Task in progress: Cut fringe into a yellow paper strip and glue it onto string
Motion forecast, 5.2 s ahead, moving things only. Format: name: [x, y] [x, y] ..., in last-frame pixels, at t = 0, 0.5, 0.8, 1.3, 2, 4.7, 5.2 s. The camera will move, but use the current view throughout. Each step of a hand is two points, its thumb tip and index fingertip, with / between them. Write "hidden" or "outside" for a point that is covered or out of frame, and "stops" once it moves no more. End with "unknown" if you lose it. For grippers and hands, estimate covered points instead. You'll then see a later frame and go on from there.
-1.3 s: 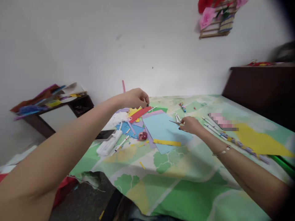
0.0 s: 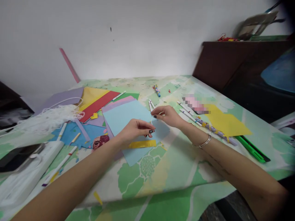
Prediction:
tiny yellow paper scrap: hidden [164, 148] [163, 145] [162, 133] [158, 142] hidden hidden
left hand: [152, 132]/[155, 130] [148, 134]/[151, 131] [145, 131]/[149, 131] [153, 136]/[156, 135] [152, 139]/[155, 141] unknown
right hand: [157, 116]/[152, 115] [167, 149]/[167, 147] [167, 147]/[166, 148] [162, 135]/[163, 135] [166, 143]/[162, 142] [291, 161]/[294, 161] unknown

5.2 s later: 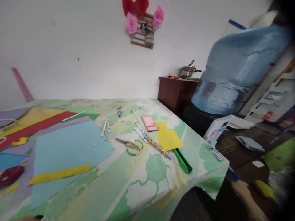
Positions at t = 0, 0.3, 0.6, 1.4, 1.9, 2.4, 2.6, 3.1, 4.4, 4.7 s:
blue hot glue gun: [206, 160] [181, 150] [140, 135] [95, 150] [104, 150] [103, 153] stops

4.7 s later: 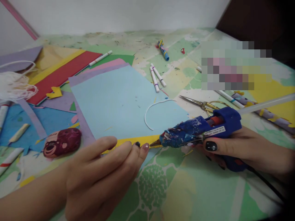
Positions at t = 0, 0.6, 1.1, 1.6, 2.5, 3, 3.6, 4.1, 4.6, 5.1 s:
short piece of white string: [152, 105] [152, 105] [152, 105] [152, 105] [152, 105] [152, 105] [152, 105] [150, 122] [143, 128] [169, 141]
blue hot glue gun: [207, 131] [208, 130] [209, 128] [207, 132] [244, 129] outside outside hidden hidden hidden
left hand: [133, 176]/[142, 164] [129, 163]/[141, 159] [127, 165]/[142, 157] [131, 163]/[144, 154] [127, 164]/[144, 155] unknown
right hand: [205, 146]/[206, 155] [204, 143]/[204, 152] [204, 139]/[204, 151] [201, 145]/[203, 155] [226, 149]/[215, 151] outside [279, 79]/[268, 73] [152, 114]/[152, 119] [158, 127]/[154, 131] [160, 141]/[156, 147]

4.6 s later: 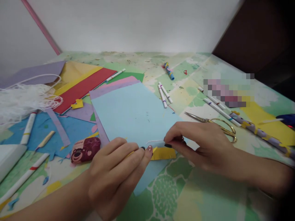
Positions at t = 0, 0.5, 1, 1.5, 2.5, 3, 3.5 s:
short piece of white string: [158, 141] [180, 154] [180, 156] [176, 156] [173, 155] [170, 153] [171, 153]
left hand: [136, 168]/[151, 156] [137, 169]/[152, 155] [138, 169]/[151, 156] [139, 172]/[151, 159] [141, 173]/[152, 163] [157, 175]/[162, 160] unknown
right hand: [172, 141]/[170, 145] [174, 154]/[171, 158] [174, 158]/[164, 156] [169, 157]/[157, 149] [163, 158]/[154, 154] [161, 155]/[154, 153] [161, 155]/[154, 144]

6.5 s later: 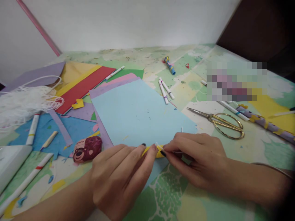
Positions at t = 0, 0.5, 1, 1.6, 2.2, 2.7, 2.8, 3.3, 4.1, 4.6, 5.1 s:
short piece of white string: [175, 153] [178, 149] [177, 154] [180, 152] [188, 128] [173, 135] [173, 135] [173, 135] [172, 139] stops
fringed yellow paper strip: [147, 151] [145, 151] [146, 151] [146, 150] [158, 149] stops
left hand: [141, 169]/[155, 157] [151, 166]/[157, 152] [152, 172]/[157, 160] [156, 165]/[161, 155] [153, 149]/[156, 143] [154, 158]/[164, 155] [154, 158]/[165, 155] [158, 161]/[168, 155] [162, 162]/[164, 154] [161, 161]/[163, 155] [160, 160]/[163, 152]
right hand: [170, 153]/[168, 158] [172, 149]/[171, 155] [169, 150]/[169, 153] [172, 148]/[173, 154] [184, 139]/[183, 146] [177, 141]/[181, 147] [177, 142]/[181, 148] [176, 142]/[180, 147] [176, 144]/[180, 146] [174, 145]/[182, 145] [173, 146]/[182, 147]

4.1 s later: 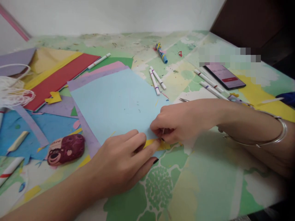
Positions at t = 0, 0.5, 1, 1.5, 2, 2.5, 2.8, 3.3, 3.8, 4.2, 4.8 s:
short piece of white string: [163, 131] [163, 131] [163, 133] [163, 131] [163, 132] [162, 133] [163, 131] [167, 126] [169, 127] stops
left hand: [153, 157]/[155, 148] [152, 155]/[154, 148] [150, 154]/[154, 146] [148, 154]/[153, 147] [149, 154]/[152, 149] [149, 154]/[153, 149] [149, 154]/[152, 149] [150, 155]/[154, 147] [151, 154]/[162, 142] [154, 158]/[161, 144] [149, 160]/[159, 144]
right hand: [167, 137]/[171, 138] [165, 137]/[174, 138] [165, 139]/[173, 139] [165, 138]/[173, 138] [164, 138]/[174, 136] [164, 139]/[174, 136] [163, 139]/[173, 136] [168, 133]/[174, 130] [169, 135]/[174, 132] [169, 136]/[173, 132] [170, 137]/[175, 135]

